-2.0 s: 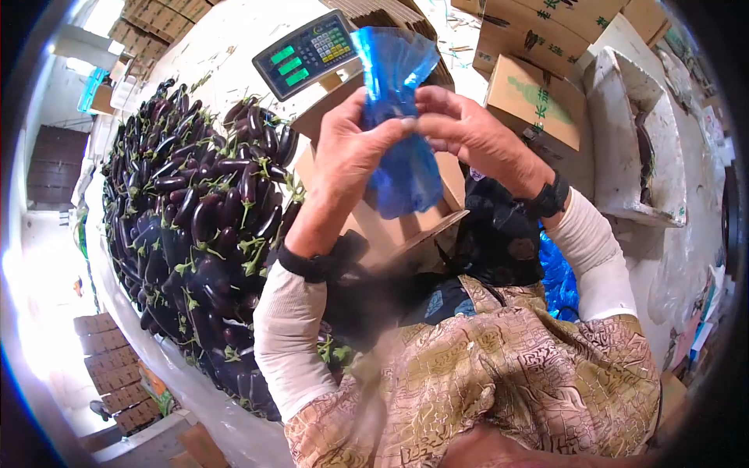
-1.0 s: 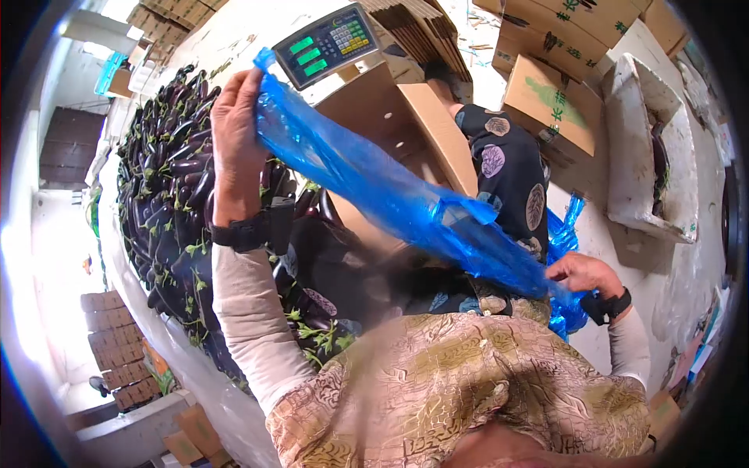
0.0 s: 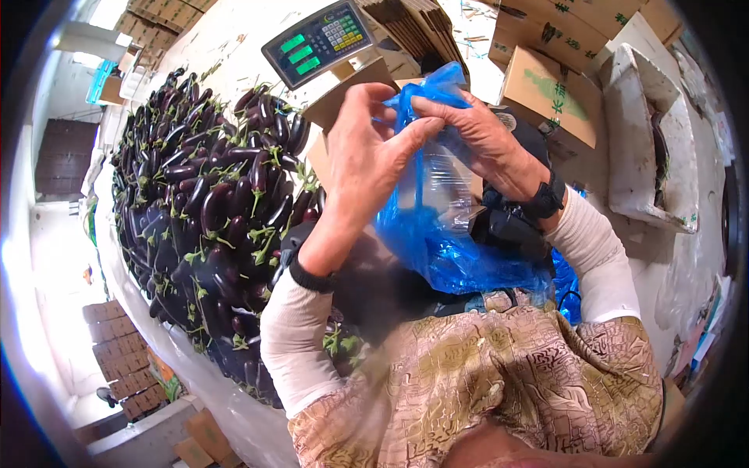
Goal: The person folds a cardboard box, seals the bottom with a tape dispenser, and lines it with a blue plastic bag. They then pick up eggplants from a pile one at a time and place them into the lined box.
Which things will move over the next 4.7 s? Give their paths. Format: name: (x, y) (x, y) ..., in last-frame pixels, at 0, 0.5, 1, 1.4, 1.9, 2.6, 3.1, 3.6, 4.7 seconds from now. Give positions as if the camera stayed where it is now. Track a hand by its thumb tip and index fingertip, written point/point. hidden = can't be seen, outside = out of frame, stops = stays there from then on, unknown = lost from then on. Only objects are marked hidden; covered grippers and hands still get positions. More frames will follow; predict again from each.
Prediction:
blue plastic bag: (439, 205) (441, 191) (428, 165) (434, 209) (428, 205) (374, 257) (416, 189) (383, 158) (392, 197)
left hand: (422, 121)/(392, 96) (366, 94)/(378, 89) (265, 119)/(273, 111) (286, 171)/(296, 151) (281, 176)/(291, 167) (267, 155)/(282, 144) (284, 180)/(289, 147) (263, 132)/(268, 128) (265, 205)/(266, 197)
right hand: (423, 101)/(410, 96) (466, 104)/(453, 102) (543, 73)/(531, 70) (565, 89)/(557, 98) (548, 98)/(541, 85) (440, 338)/(423, 318) (469, 56)/(449, 56) (431, 32)/(421, 33) (490, 106)/(484, 93)

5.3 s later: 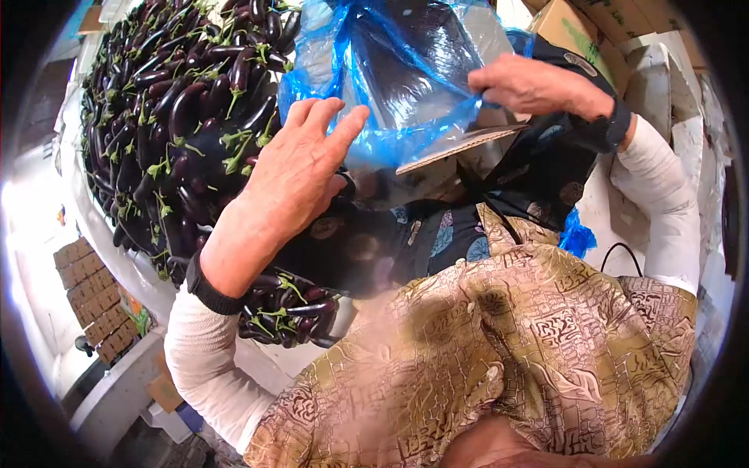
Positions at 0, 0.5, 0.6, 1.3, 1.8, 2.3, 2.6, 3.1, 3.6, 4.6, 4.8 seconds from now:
blue plastic bag: (392, 88) (437, 102) (432, 103) (390, 90) (370, 89) (401, 90) (390, 87) (400, 73) (402, 66) (391, 75) (388, 73)
left hand: (331, 174)/(370, 109) (399, 194)/(397, 176) (418, 224)/(421, 206) (279, 226)/(280, 194) (264, 137)/(274, 130) (297, 131)/(313, 129) (281, 113)/(299, 111) (330, 75)/(320, 58) (334, 72)/(315, 57) (336, 74)/(329, 60) (336, 75)/(328, 62)
right hand: (493, 97)/(485, 92) (584, 106)/(576, 98) (585, 127)/(581, 120) (547, 165)/(550, 157) (380, 135)/(392, 119) (443, 65)/(434, 58) (440, 91)/(432, 73) (416, 142)/(410, 134) (417, 113)/(420, 104) (377, 104)/(398, 99) (376, 121)/(398, 122)

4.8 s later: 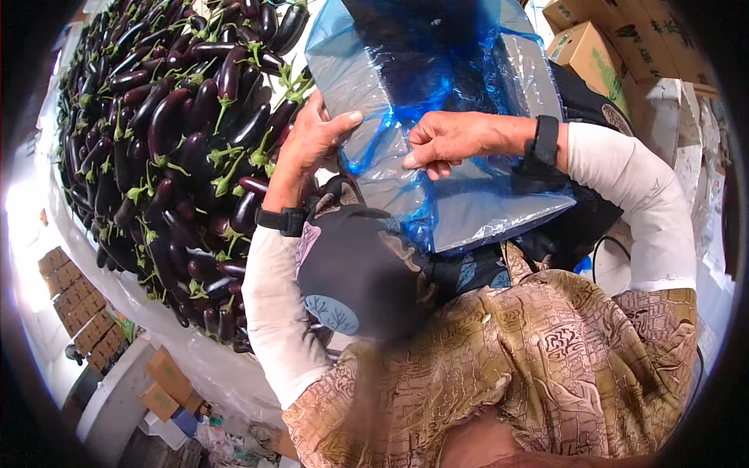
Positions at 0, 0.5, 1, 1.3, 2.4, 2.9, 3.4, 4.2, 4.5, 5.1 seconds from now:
blue plastic bag: (433, 117) (436, 127) (437, 137) (446, 102) (454, 99) (450, 98) (426, 116) (441, 110) (435, 108) (431, 115)
left hand: (366, 111)/(349, 85) (362, 115)/(347, 89) (336, 89)/(333, 85) (339, 84)/(334, 88) (498, 12)/(473, 26) (485, 5)/(480, 15) (347, 43)/(353, 40) (421, 40)/(422, 39) (405, 43)/(403, 43) (390, 47)/(397, 28)
right hand: (413, 175)/(433, 171) (473, 176)/(478, 160) (477, 213)/(483, 201) (480, 180)/(475, 176) (506, 95)/(506, 90) (515, 137)/(513, 131) (424, 100)/(419, 98) (471, 161)/(471, 157) (474, 161)/(471, 156) (440, 70)/(439, 67)

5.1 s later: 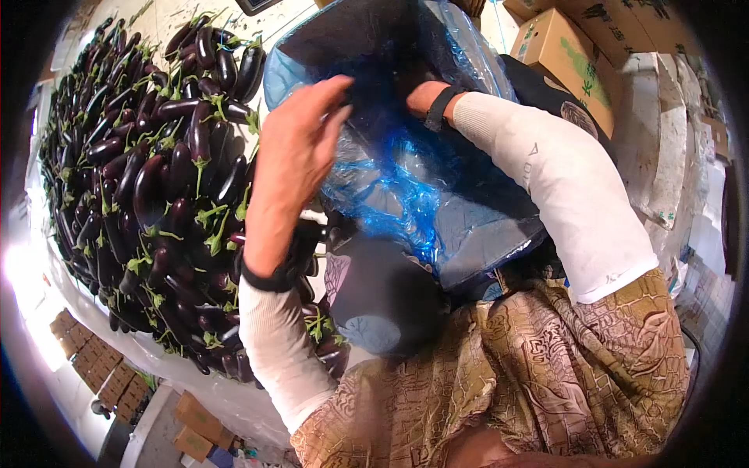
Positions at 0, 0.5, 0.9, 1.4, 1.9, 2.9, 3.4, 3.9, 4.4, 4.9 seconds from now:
blue plastic bag: (404, 140) (404, 147) (410, 154) (414, 115) (370, 104) stops
plump purple eggplant: hidden hidden hidden (262, 334) (262, 334) (264, 357) (216, 362) (361, 94) (379, 108) (387, 113)
left hand: (340, 110)/(345, 85) (312, 224)/(313, 212) (332, 240)/(332, 233) (365, 300)/(361, 292) (342, 343)/(340, 339) (286, 361)/(278, 350) (273, 414)/(243, 356) (261, 301)/(254, 283) (312, 314)/(309, 308) (269, 320)/(276, 324)
right hand: (404, 97)/(403, 93) (374, 134)/(369, 132) (366, 121)/(356, 115) (410, 160)/(395, 153) (402, 162)/(392, 154) (444, 312)/(412, 282) (307, 421)/(252, 367) (354, 137)/(368, 94) (369, 129)/(365, 127) (397, 110)/(403, 106)

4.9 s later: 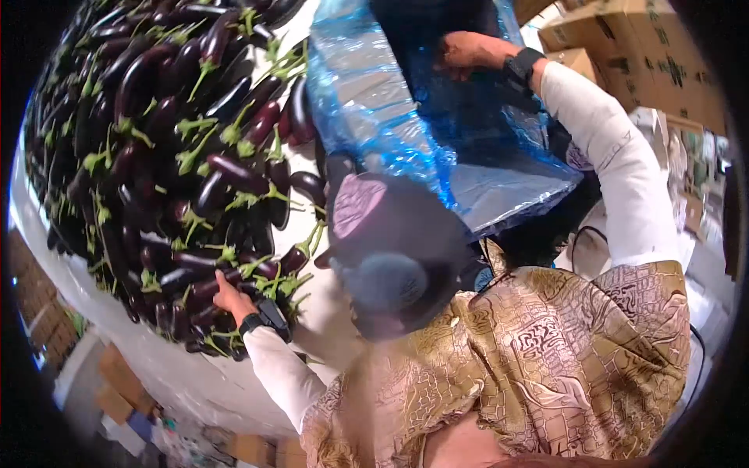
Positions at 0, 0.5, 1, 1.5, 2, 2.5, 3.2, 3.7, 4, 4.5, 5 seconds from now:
large black eggplant with long curved stem: (174, 281) (174, 281) (174, 281) (174, 281) (174, 281) (184, 269) (161, 287) (411, 128) (530, 119) (510, 123) (527, 144)
glossy purple eggplant: (198, 267) (198, 267) (198, 267) (198, 267) (204, 248) (224, 237) stops
slender reddish-purple eggplant: (218, 286) (224, 281) (229, 275) (222, 255) (225, 234) (225, 234) hidden hidden hidden hidden hidden
left hand: (219, 269)/(225, 277) (242, 257)/(242, 265) (229, 272)/(229, 272) (190, 270)/(197, 271) (207, 260)/(204, 262) (170, 266)/(174, 280) (150, 314)/(137, 291) (381, 189)/(474, 124) (440, 132)/outside (503, 126)/(450, 50) (512, 183)/(460, 24)
right hand: (439, 73)/(443, 73) (436, 126)/(420, 113) (439, 92)/(438, 92) (452, 107)/(440, 98) (454, 110)/(449, 108) (453, 120)/(448, 117) (424, 99)/(413, 90) (478, 68)/(387, 106) (572, 106)/(501, 110) (527, 203)/(486, 104) (563, 220)/(497, 132)

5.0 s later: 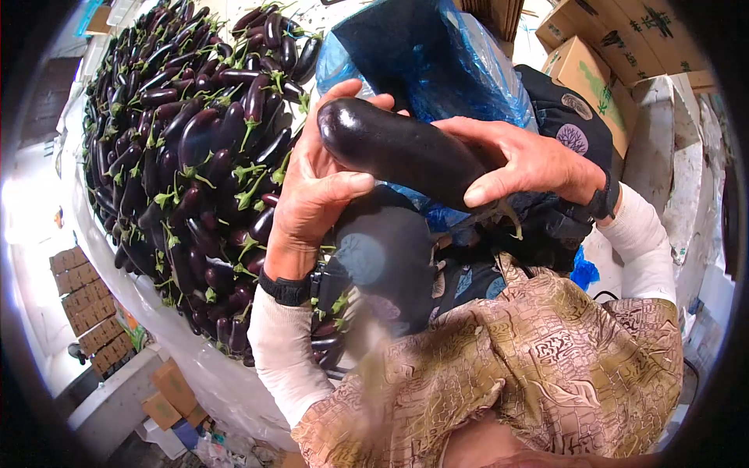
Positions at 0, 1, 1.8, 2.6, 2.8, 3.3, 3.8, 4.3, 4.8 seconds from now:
large black eggplant with long curved stem: (410, 152) (440, 79) hidden hidden hidden hidden hidden hidden hidden
glossy purple eggplant: (281, 263) (281, 263) (281, 263) (281, 263) (289, 252) (270, 228) (340, 183) (497, 126) (455, 142)
left hand: (380, 181)/(361, 84) (339, 165)/(338, 151) (343, 232)/(341, 225) (287, 275)/(270, 271) (275, 258)/(252, 252) (264, 250)/(244, 247) (279, 243)/(248, 200) (306, 159)/(303, 140) (330, 211)/(328, 203)
right hand: (471, 203)/(425, 147) (433, 90)/(447, 59) (459, 106)/(449, 95) (475, 127)/(453, 108) (472, 130)/(451, 112) (456, 130)/(436, 114) (345, 122)/(333, 127) (442, 113)/(448, 97) (429, 127)/(440, 105)

